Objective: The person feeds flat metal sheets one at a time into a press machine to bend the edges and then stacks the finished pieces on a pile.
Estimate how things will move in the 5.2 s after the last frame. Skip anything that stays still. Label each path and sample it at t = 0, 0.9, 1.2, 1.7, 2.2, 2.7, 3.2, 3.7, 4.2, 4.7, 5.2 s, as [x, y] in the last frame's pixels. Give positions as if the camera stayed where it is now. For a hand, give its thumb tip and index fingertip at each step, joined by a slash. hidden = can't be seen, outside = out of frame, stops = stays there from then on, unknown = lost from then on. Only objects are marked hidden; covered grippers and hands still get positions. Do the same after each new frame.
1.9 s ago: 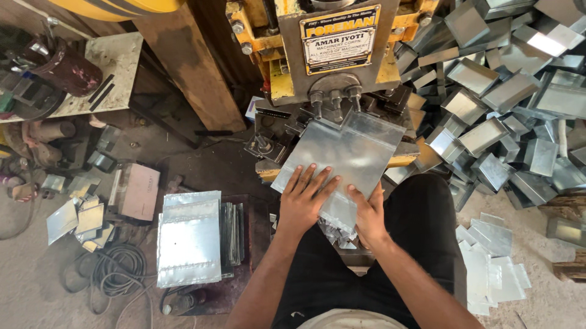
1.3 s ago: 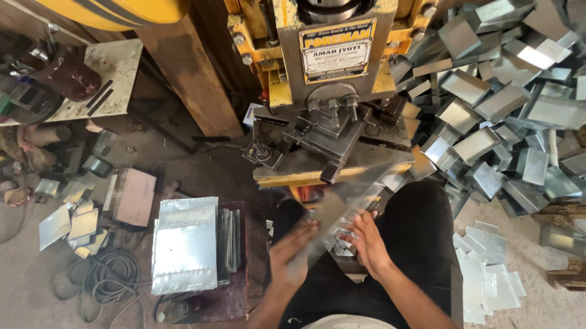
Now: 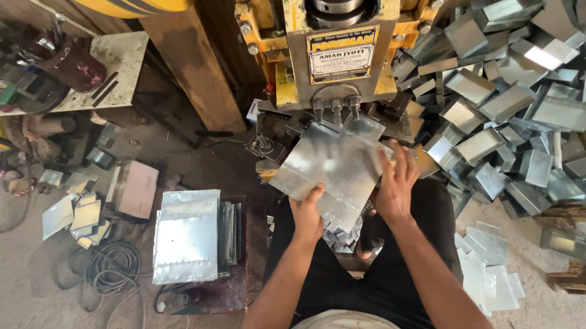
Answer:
flat silver metal sheet: [333, 171] [341, 156] [343, 154] [351, 192] [333, 158] [339, 157] [371, 167] [495, 190] [507, 235] [480, 238] [480, 238]
flat silver metal sheet: [187, 236] [187, 236] [187, 236] [187, 236] [187, 236] [187, 236] [187, 236] [195, 213] [192, 212] [333, 198] [362, 174]
left hand: [321, 185]/[311, 174] [342, 240]/[339, 185] [318, 185]/[340, 166] [321, 224]/[323, 206] [314, 189]/[313, 177] [315, 176]/[316, 170] [251, 176]/[235, 167] [220, 202]/[215, 193] [199, 210]/[198, 208] [269, 171]/[265, 163] [333, 181]/[330, 151]
right hand: [377, 179]/[379, 149] [355, 171]/[361, 159] [355, 166]/[362, 153] [373, 195]/[361, 187] [362, 170]/[368, 155] [367, 161]/[373, 146] [399, 177]/[400, 165] [525, 212]/[535, 202] [546, 260]/[546, 261] [402, 221]/[395, 194] [359, 197]/[362, 182]

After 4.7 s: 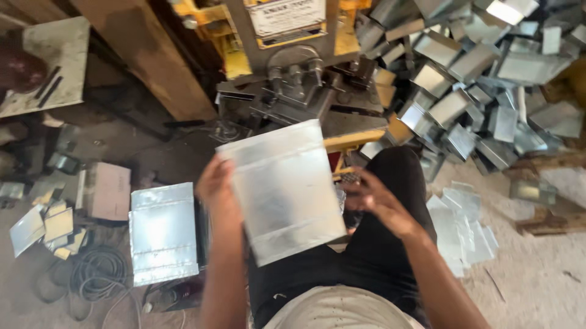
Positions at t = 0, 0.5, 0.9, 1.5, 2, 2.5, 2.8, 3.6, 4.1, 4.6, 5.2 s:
flat silver metal sheet: [284, 192] [288, 167] [271, 149] [266, 152] [282, 177] [274, 161] [277, 155] [274, 151] [266, 165] [283, 171] [270, 141]
left hand: [227, 171]/[223, 163] [281, 174]/[275, 143] [291, 205]/[293, 163] [279, 172]/[289, 157] [285, 219]/[278, 203] [284, 176]/[278, 163] [286, 174]/[279, 164] [284, 168]/[273, 157] [280, 218]/[280, 203] [269, 236]/[276, 233] [279, 193]/[293, 163]
right hand: [366, 201]/[358, 175] [321, 184]/[324, 168] [314, 165]/[317, 149] [312, 164]/[314, 150] [330, 193]/[333, 185] [322, 153]/[324, 141] [325, 151]/[325, 142] [342, 159]/[359, 136] [331, 175]/[313, 161] [332, 189]/[338, 175] [326, 144]/[330, 132]

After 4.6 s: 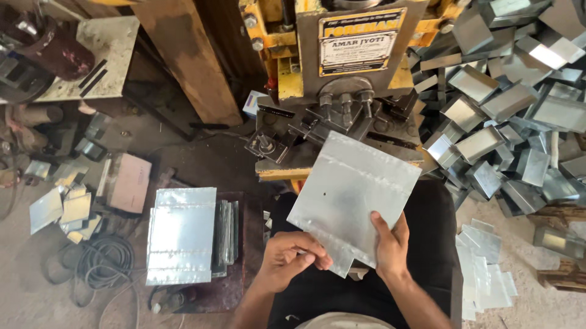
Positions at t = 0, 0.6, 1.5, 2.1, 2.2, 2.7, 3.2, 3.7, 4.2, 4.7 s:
flat silver metal sheet: [353, 199] [346, 169] [353, 191] [340, 171] [341, 173] [344, 173] [343, 172] [347, 171] [372, 193] [521, 217]
left hand: [311, 258]/[319, 256] [320, 214]/[341, 188] [320, 224]/[329, 207] [325, 203]/[319, 190] [325, 194]/[320, 186] [328, 198]/[322, 185] [327, 197]/[321, 188] [333, 196]/[327, 185] [255, 202]/[240, 191] [212, 223]/[202, 215]
right hand: [371, 218]/[376, 205] [370, 173]/[373, 161] [388, 190]/[367, 181] [370, 179]/[366, 169] [371, 173]/[367, 162] [372, 177]/[370, 165] [370, 175]/[367, 165] [376, 175]/[372, 166] [404, 204]/[405, 193] [561, 249]/[548, 225]

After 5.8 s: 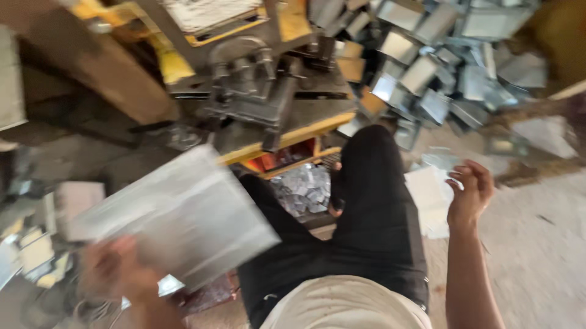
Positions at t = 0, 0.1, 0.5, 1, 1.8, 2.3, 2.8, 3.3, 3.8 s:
flat silver metal sheet: [183, 224] [236, 210] [291, 178] [260, 154] [267, 187] [262, 165] [263, 156] [273, 190] [266, 159]
left hand: [148, 248]/[122, 238] [191, 210]/[187, 204] [243, 158]/[221, 132] [268, 204]/[271, 168] [261, 227]/[255, 212] [260, 179]/[247, 166] [259, 173]/[247, 161] [213, 267]/[265, 229] [277, 223]/[262, 189]
right hand: [465, 170]/[466, 165] [418, 177]/[402, 160] [322, 191]/[320, 178] [297, 158]/[296, 148] [308, 201]/[306, 191] [302, 154]/[302, 141] [318, 154]/[327, 121] [319, 200]/[317, 191] [298, 157]/[300, 145]

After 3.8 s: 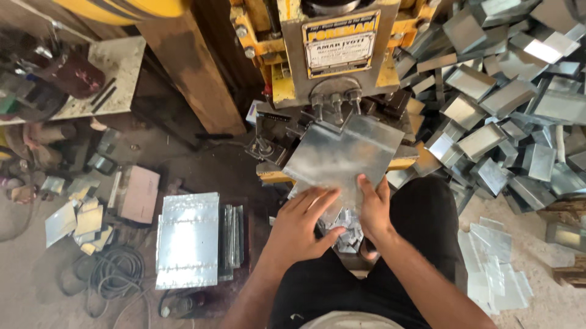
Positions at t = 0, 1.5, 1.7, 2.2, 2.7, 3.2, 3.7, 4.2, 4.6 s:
flat silver metal sheet: [342, 167] [340, 160] [343, 158] [361, 167] [522, 191] [543, 223] [486, 251] stops
flat silver metal sheet: [189, 240] [189, 240] [189, 240] [189, 240] [189, 230] [197, 223] [204, 226] [303, 190] [356, 180]
left hand: [338, 228]/[333, 193] [321, 184]/[317, 173] [326, 188]/[324, 179] [277, 179]/[282, 167] [219, 222]/[208, 208] [216, 235]/[213, 225] [193, 215]/[193, 214] [258, 184]/[253, 182] [326, 163]/[309, 133]
right hand: [361, 174]/[363, 163] [369, 161]/[374, 146] [372, 158]/[376, 143] [392, 172]/[398, 156] [570, 220]/[577, 203] [562, 266]/[551, 266] [564, 254]/[554, 246] [361, 218]/[367, 188] [367, 201]/[371, 183]

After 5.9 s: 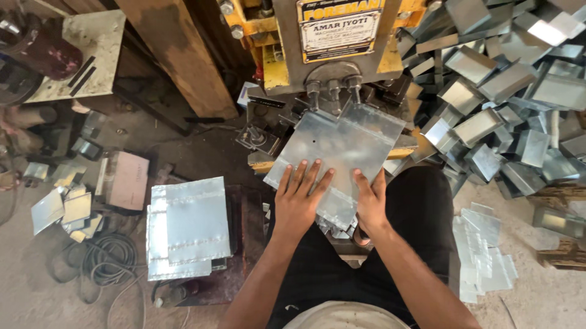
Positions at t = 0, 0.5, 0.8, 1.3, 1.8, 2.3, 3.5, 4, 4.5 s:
flat silver metal sheet: [336, 164] [332, 165] [330, 190] [322, 199] [328, 163] [322, 167] [339, 154] stops
left hand: [315, 188]/[332, 169] [311, 186]/[329, 167] [309, 215]/[325, 198] [304, 227]/[306, 214] [310, 178]/[302, 165] [305, 182]/[297, 173] [314, 201]/[333, 171] [320, 197]/[335, 173] [323, 199]/[333, 172]
right hand: [358, 172]/[364, 155] [354, 170]/[362, 152] [388, 187]/[362, 172] [355, 215]/[358, 198] [361, 161]/[365, 147] [383, 162]/[381, 154] [353, 173]/[357, 159] stops

